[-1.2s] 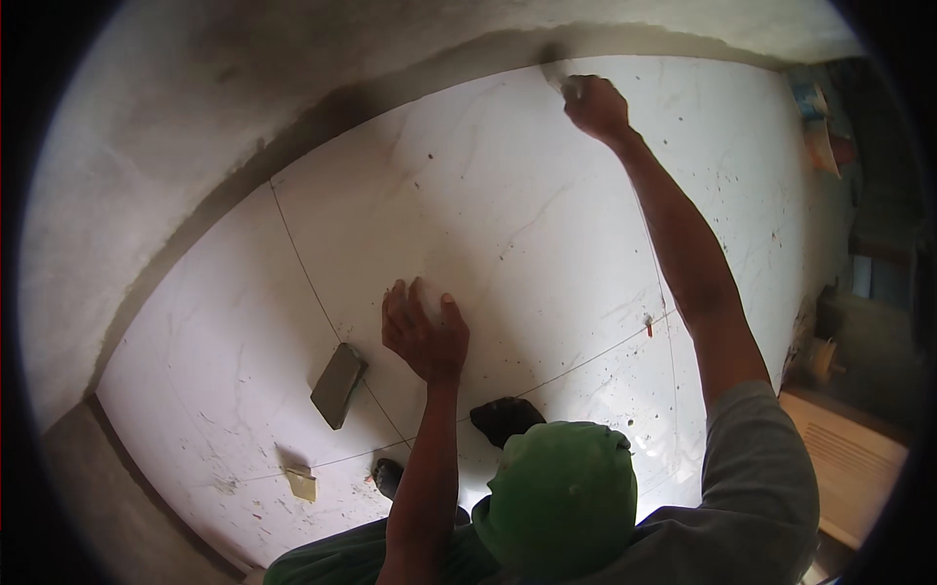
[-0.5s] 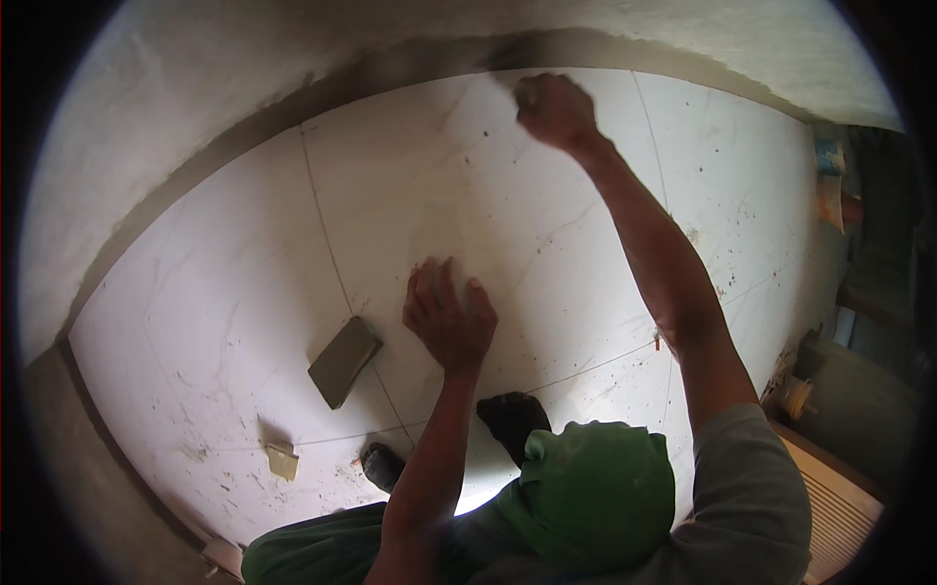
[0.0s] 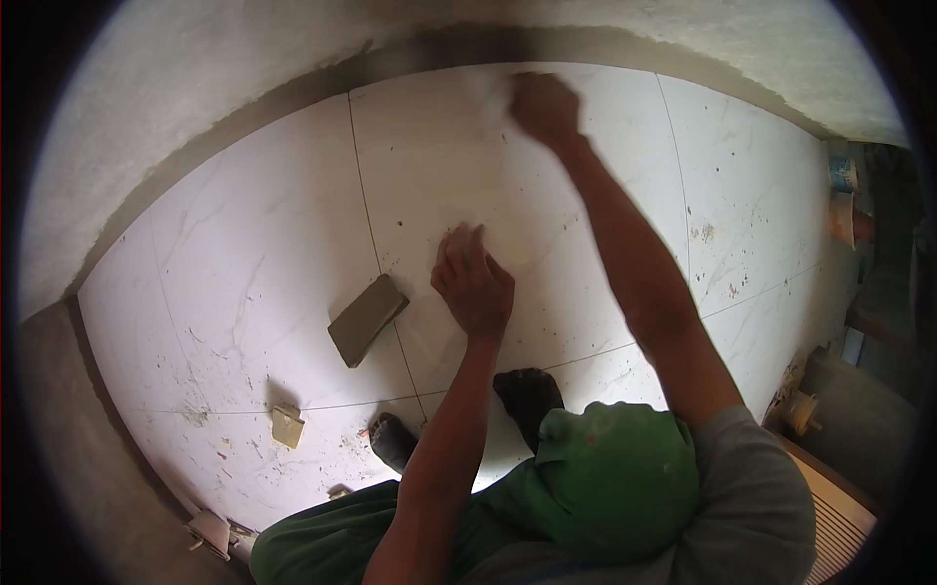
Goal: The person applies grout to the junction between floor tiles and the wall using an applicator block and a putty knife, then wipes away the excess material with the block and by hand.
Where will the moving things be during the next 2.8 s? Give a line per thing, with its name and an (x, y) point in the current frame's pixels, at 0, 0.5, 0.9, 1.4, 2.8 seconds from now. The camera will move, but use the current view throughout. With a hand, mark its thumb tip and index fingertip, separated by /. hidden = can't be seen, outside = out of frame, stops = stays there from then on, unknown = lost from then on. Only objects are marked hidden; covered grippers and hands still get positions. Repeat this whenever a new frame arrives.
small gray putty knife: (511, 94) (649, 106) (600, 217) (712, 184) (700, 194)
left hand: (485, 256)/(480, 226) (452, 229)/(452, 232) (442, 170)/(441, 155) (456, 213)/(460, 192) (239, 364)/(240, 354)
right hand: (511, 108)/(509, 102) (643, 116)/(637, 110) (595, 247)/(585, 229) (703, 189)/(697, 185) (692, 199)/(693, 193)

